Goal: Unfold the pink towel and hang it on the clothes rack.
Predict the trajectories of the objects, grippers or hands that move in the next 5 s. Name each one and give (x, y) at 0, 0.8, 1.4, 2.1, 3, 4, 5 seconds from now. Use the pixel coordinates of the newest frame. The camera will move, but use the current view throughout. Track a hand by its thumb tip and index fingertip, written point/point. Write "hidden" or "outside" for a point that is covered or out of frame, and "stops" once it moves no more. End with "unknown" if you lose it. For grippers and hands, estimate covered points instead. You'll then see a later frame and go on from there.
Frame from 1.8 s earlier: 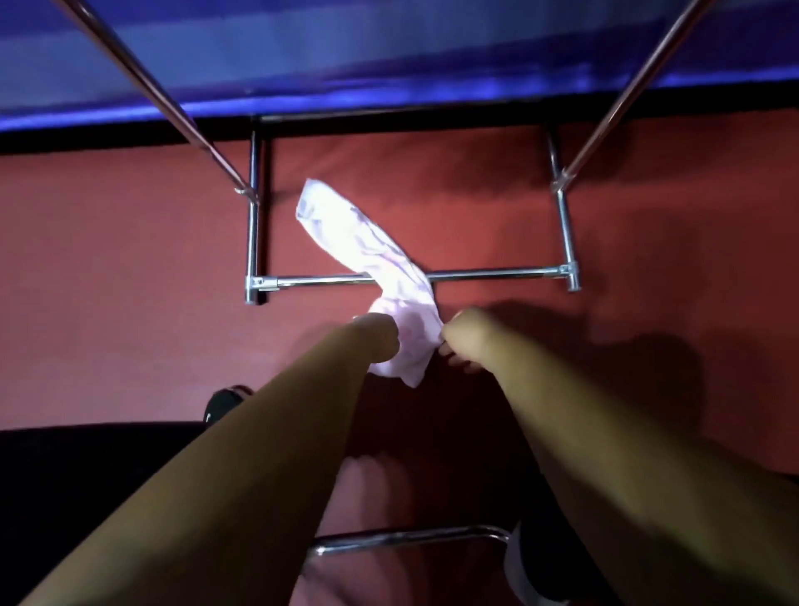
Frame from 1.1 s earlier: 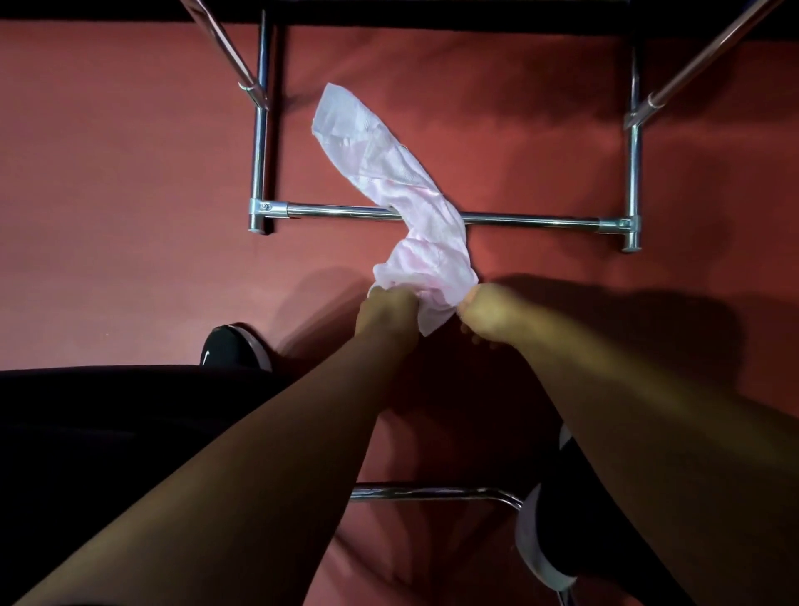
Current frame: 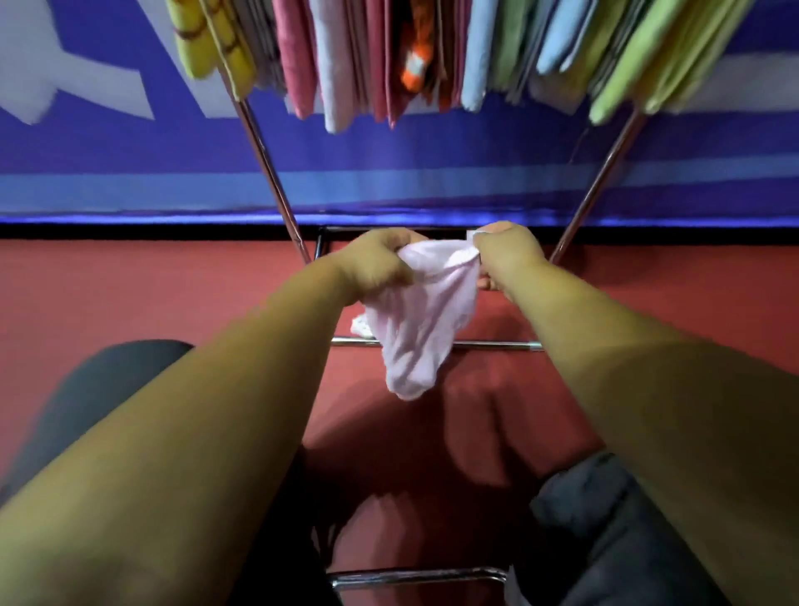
light pink towel: (418, 312) (424, 311) (416, 298) (410, 295) (429, 315) (430, 307) (451, 310)
left hand: (405, 284)/(428, 258) (402, 209)/(404, 209) (384, 168)/(385, 184) (303, 166)/(309, 178) (362, 184)/(377, 195) (387, 227)/(398, 209) (412, 215)/(359, 242)
right hand: (475, 244)/(469, 254) (488, 217)/(456, 207) (472, 218)/(498, 235) (497, 221)/(506, 218) (438, 198)/(429, 209) (447, 188)/(438, 182) (501, 171)/(499, 151)

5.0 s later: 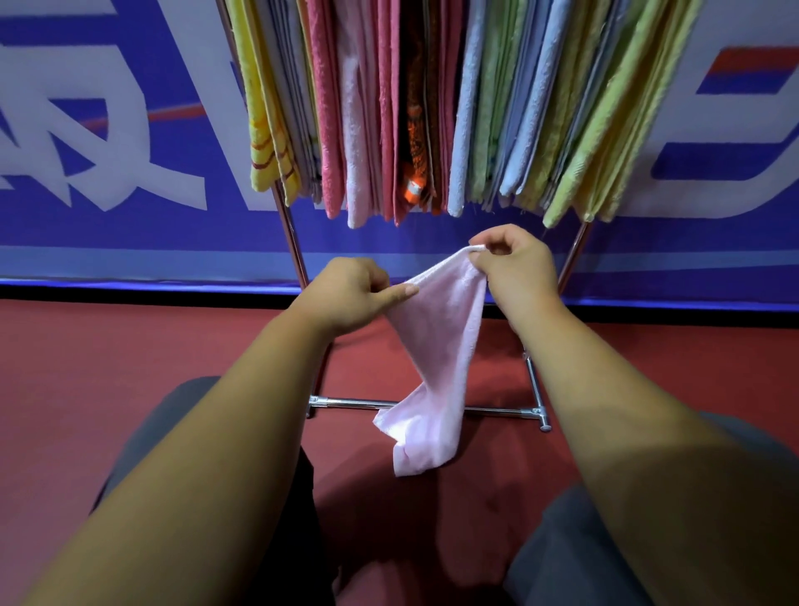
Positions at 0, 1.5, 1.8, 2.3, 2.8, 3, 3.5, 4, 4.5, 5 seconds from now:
light pink towel: (439, 362) (415, 198) (413, 203) (424, 231) (424, 246) (427, 249) (433, 239) (451, 199) (455, 180) (446, 233)
left hand: (409, 287)/(368, 306) outside outside outside outside outside outside outside outside (391, 68)/(405, 151)
right hand: (477, 258)/(474, 244) outside outside outside outside outside outside outside outside/(423, 26) (427, 128)/(430, 114)

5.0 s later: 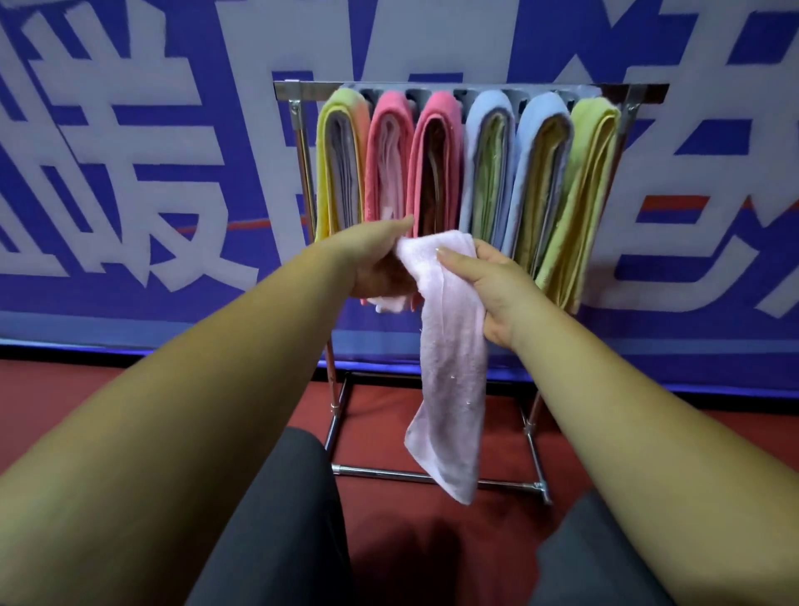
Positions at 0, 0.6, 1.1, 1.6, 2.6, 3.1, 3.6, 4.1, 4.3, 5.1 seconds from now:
light pink towel: (449, 319) (437, 350) (441, 329) (469, 324) (474, 330) (481, 327) (485, 324) (486, 325) (488, 325) (461, 316)
left hand: (416, 223)/(423, 267) (428, 385)/(431, 384) (412, 393)/(408, 396) (416, 411)/(406, 411) (443, 426)/(433, 418) (397, 429)/(405, 420) (407, 440)/(403, 430) (402, 436)/(403, 430) (396, 437)/(400, 430) (460, 362)/(453, 349)
right hand: (438, 258)/(439, 249) (455, 312)/(450, 304) (466, 314)/(456, 314) (487, 297)/(479, 293) (484, 315)/(495, 314) (495, 321)/(512, 313) (497, 322)/(511, 317) (497, 325)/(516, 321) (498, 326)/(517, 321) (461, 321)/(464, 314)

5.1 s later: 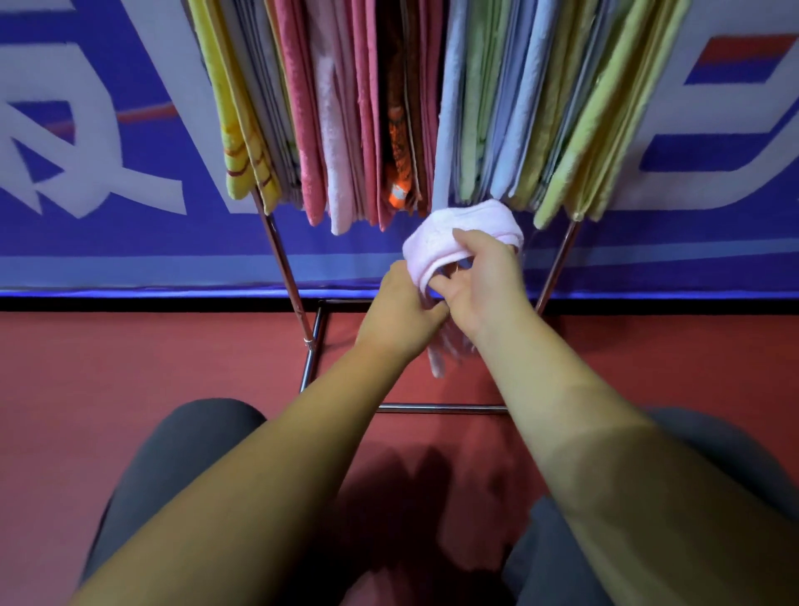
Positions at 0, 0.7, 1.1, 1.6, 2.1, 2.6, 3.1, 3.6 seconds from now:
light pink towel: (449, 235) (479, 285) (538, 195) outside outside (663, 27) outside outside
left hand: (448, 299)/(439, 282) (485, 143)/(486, 138) outside outside outside outside (631, 7)/outside (602, 46)/(593, 4)
right hand: (450, 244)/(453, 231) (486, 212)/(537, 240) (642, 27)/(629, 42) outside outside outside outside (697, 5)/outside

